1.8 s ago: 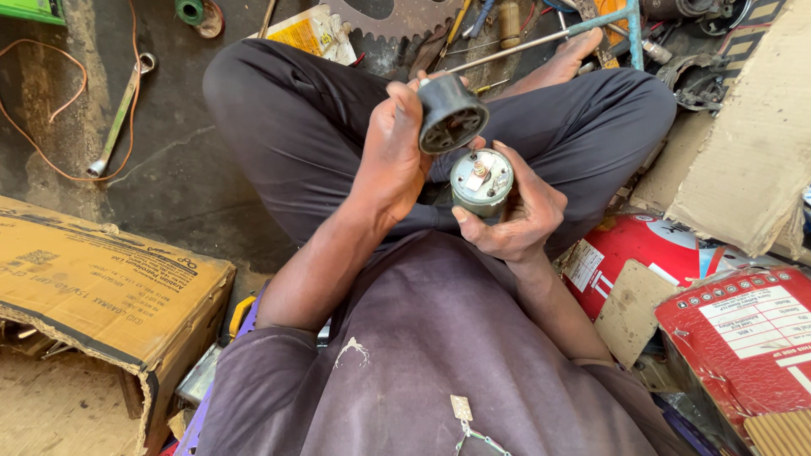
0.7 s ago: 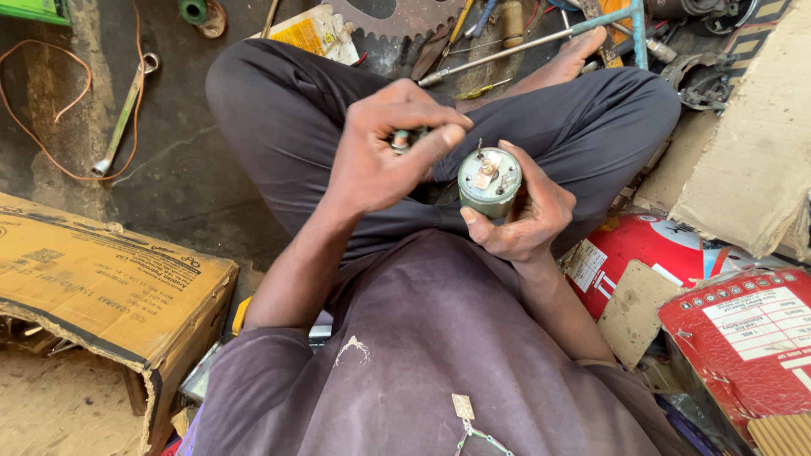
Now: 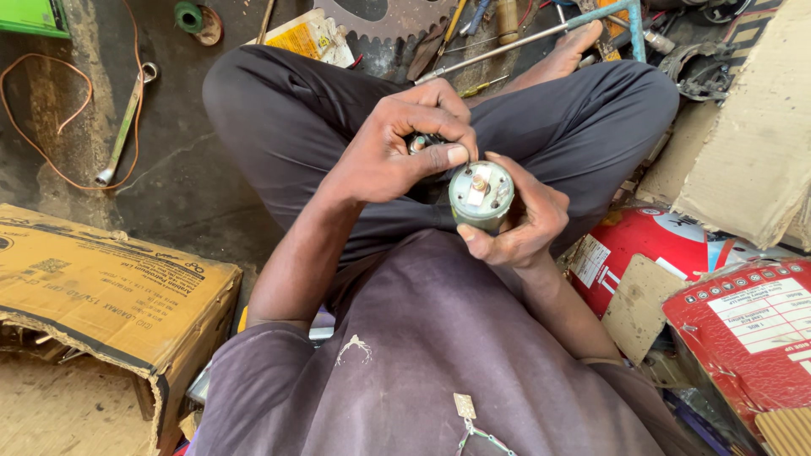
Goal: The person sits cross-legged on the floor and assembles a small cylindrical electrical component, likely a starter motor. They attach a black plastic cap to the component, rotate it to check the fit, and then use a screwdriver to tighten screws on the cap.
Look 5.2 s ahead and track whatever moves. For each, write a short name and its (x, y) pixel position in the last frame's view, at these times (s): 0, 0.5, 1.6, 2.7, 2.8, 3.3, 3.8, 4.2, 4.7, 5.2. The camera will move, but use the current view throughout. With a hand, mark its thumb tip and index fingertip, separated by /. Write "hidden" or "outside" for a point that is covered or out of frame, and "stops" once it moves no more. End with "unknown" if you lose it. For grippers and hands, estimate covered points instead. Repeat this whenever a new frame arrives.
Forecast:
black plastic solenoid cap with terminals: (423, 142) (431, 99) (431, 112) (460, 155) (461, 156) (437, 123) (419, 136) (497, 195) (471, 113) (480, 113)
green cylindrical solenoid body: (482, 196) (484, 188) (466, 185) (480, 204) (487, 202) (487, 168) (498, 217) (526, 233) (487, 203) (493, 204)
left hand: (464, 160)/(470, 154) (404, 70)/(438, 52) (394, 59)/(448, 104) (482, 221)/(464, 71) (476, 223)/(460, 73) (434, 198)/(430, 68) (427, 207)/(417, 59) (477, 292)/(504, 111) (416, 116)/(492, 62) (426, 117)/(499, 66)
right hand: (463, 225)/(495, 154) (466, 210)/(497, 148) (448, 208)/(473, 144) (463, 230)/(481, 164) (470, 231)/(484, 160) (468, 190)/(502, 135) (506, 260)/(493, 182) (518, 246)/(513, 178) (478, 232)/(492, 157) (494, 232)/(494, 161)

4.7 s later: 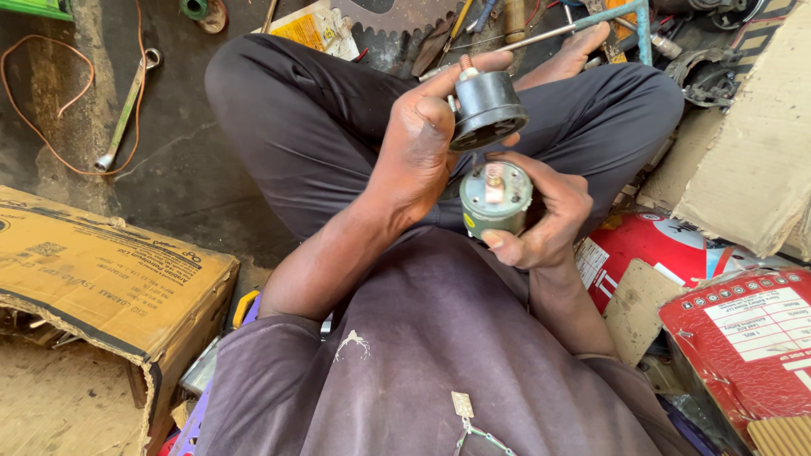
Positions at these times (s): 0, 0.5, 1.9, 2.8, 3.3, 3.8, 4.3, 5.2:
black plastic solenoid cap with terminals: (484, 108) (493, 108) (523, 153) (515, 286) (518, 282) (522, 272) (518, 267) (511, 211)
green cylindrical solenoid body: (495, 200) (501, 202) (515, 211) hidden hidden hidden hidden hidden
left hand: (429, 108)/(507, 56) (440, 110)/(514, 60) (510, 205)/(542, 83) (519, 361)/(587, 312) (524, 348)/(586, 305) (528, 347)/(598, 287) (522, 341)/(595, 282) (522, 256)/(570, 174)
right hand: (485, 229)/(501, 153) (502, 229)/(503, 158) (517, 225)/(508, 168) (501, 242)/(500, 187) (496, 233)/(497, 177) (507, 233)/(508, 176) (506, 232)/(509, 174) (499, 222)/(507, 162)

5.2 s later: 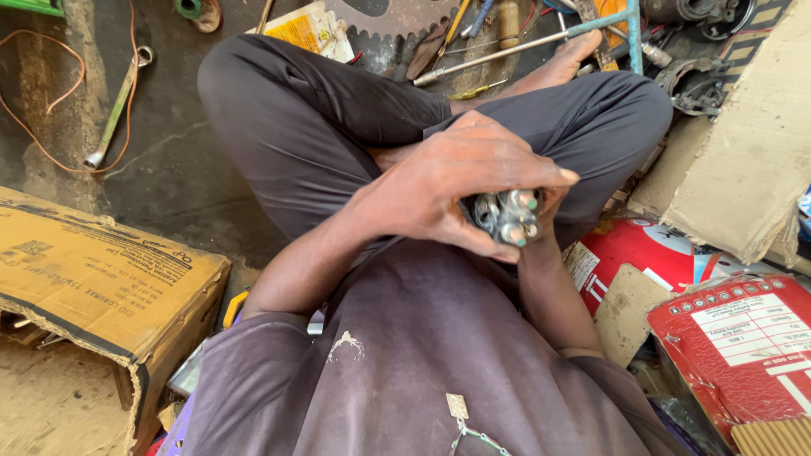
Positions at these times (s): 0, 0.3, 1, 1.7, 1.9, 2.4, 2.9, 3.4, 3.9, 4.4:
black plastic solenoid cap with terminals: (504, 214) (500, 211) (506, 213) (503, 202) (503, 201) (500, 195) (493, 198) (496, 187) (486, 198) (472, 208)
green cylindrical solenoid body: hidden hidden (481, 192) hidden hidden hidden hidden (473, 169) (453, 186) (441, 193)
left hand: (514, 259)/(563, 179) (506, 248)/(548, 189) (495, 256)/(548, 154) (496, 239)/(524, 141) (494, 242)/(524, 142) (493, 236)/(521, 135) (480, 233)/(513, 141) (448, 252)/(509, 122) (494, 231)/(508, 150) (475, 234)/(489, 163)
right hand: (491, 226)/(500, 166) (488, 220)/(499, 159) (491, 224)/(505, 161) (482, 218)/(511, 161) (482, 222)/(501, 163) (481, 199)/(497, 156) (468, 218)/(491, 154) (463, 205)/(505, 147) (462, 199)/(497, 161) (466, 276)/(521, 174)

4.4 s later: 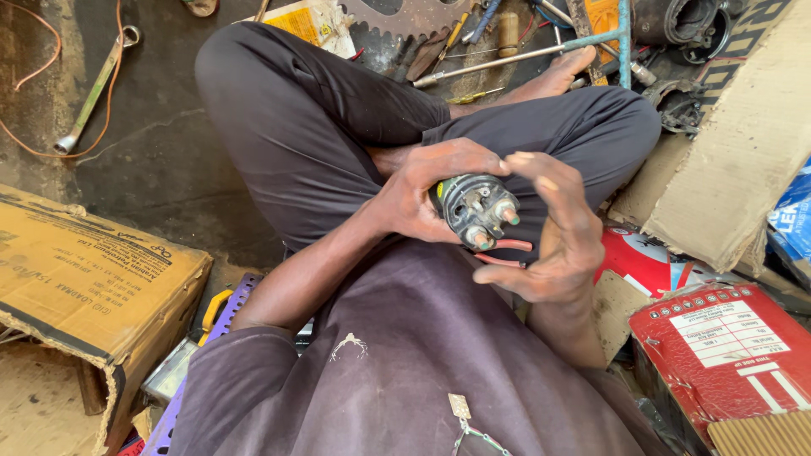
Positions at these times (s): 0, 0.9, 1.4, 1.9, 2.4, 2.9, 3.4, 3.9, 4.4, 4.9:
black plastic solenoid cap with terminals: (479, 210) (483, 221) (491, 216) (492, 216) (499, 218) (511, 211) (519, 200) (501, 184) (491, 175) (489, 194)
green cylindrical solenoid body: (449, 194) (451, 200) (455, 198) (457, 196) (469, 198) (482, 193) (489, 188) (472, 176) (479, 173) (488, 168)
left hand: (479, 237)/(500, 167) (483, 247)/(498, 179) (487, 243)/(503, 167) (494, 238)/(501, 170) (493, 221)/(501, 165) (499, 212)/(507, 158) (502, 205)/(510, 150) (482, 190)/(502, 139) (488, 206)/(516, 144) (484, 233)/(522, 169)
right hand: (473, 278)/(540, 181) (472, 247)/(519, 172) (478, 242)/(516, 173) (478, 252)/(509, 173) (469, 251)/(528, 171) (481, 222)/(528, 173) (495, 219)/(529, 163) (478, 202)/(513, 149) (475, 194)/(508, 139) (471, 203)/(529, 148)

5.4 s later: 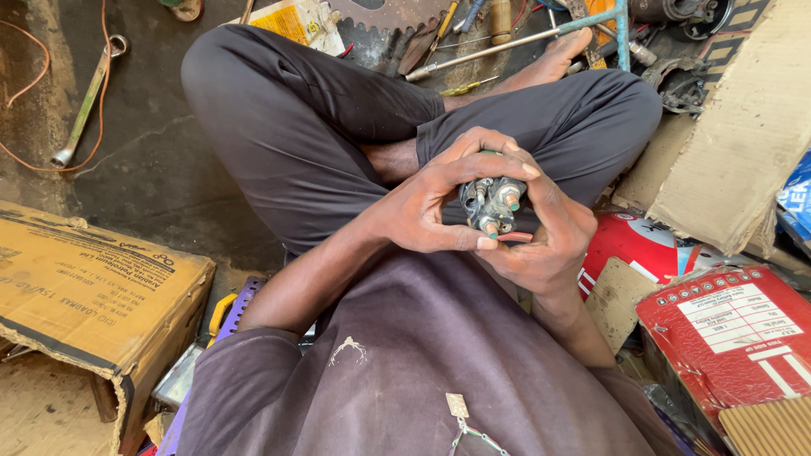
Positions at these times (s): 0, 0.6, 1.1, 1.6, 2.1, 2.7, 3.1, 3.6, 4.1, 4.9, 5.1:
black plastic solenoid cap with terminals: (492, 201) (487, 198) (482, 191) (477, 189) (476, 183) (493, 265) (491, 233) (465, 196) (460, 167) (436, 143) (434, 153)
green cylindrical solenoid body: (488, 160) (484, 154) (479, 146) hidden hidden (488, 210) (484, 182) hidden hidden (445, 178) (444, 192)
left hand: (487, 252)/(522, 176) (484, 241)/(516, 177) (485, 229)/(512, 168) (479, 223)/(503, 166) (484, 223)/(504, 157) (490, 309)/(520, 229) (489, 276)/(518, 210) (474, 235)/(492, 178) (465, 197)/(478, 145) (420, 128)/(447, 103) (413, 132)/(449, 114)
right hand: (468, 216)/(522, 153) (469, 214)/(513, 147) (500, 204)/(517, 147) (512, 191)/(486, 123) (512, 188)/(494, 129) (533, 301)/(539, 168) (511, 244)/(502, 162) (496, 190)/(480, 146) (488, 169)/(471, 145) (460, 215)/(461, 134) (482, 212)/(459, 149)

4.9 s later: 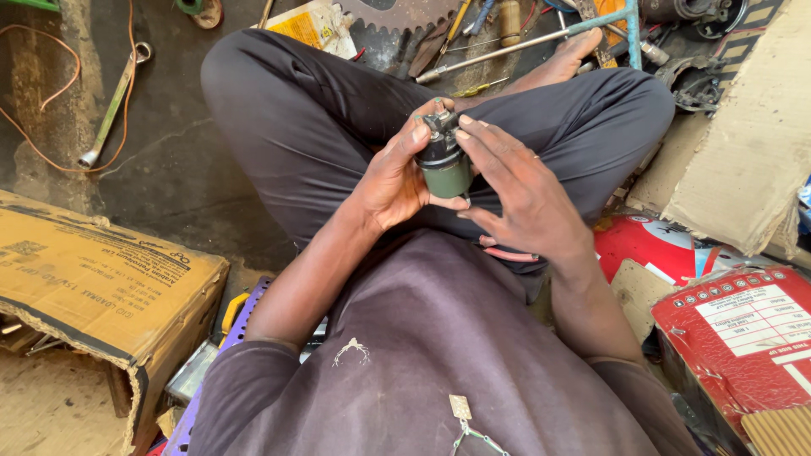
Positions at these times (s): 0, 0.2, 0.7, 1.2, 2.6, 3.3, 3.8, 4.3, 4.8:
black plastic solenoid cap with terminals: (438, 142) (436, 151) (453, 172) (460, 206) (454, 180) (487, 207) (491, 195) (511, 171) (494, 185)
green cylindrical solenoid body: (447, 176) (446, 190) (452, 212) hidden hidden (473, 165) (480, 156) (476, 165) hidden
left hand: (422, 127)/(449, 103) (414, 131)/(451, 113) (440, 160)/(470, 139) (465, 250)/(491, 181) (469, 218)/(480, 158) (490, 248)/(515, 189) (497, 235)/(515, 173) (514, 211)/(509, 123) (500, 219)/(523, 166)
right hand: (462, 213)/(461, 132) (484, 210)/(459, 146) (466, 220)/(465, 175) (468, 225)/(480, 220) (525, 191)/(497, 117) (471, 210)/(470, 161) (492, 197)/(488, 145) (555, 165)/(511, 127) (524, 177)/(489, 159)

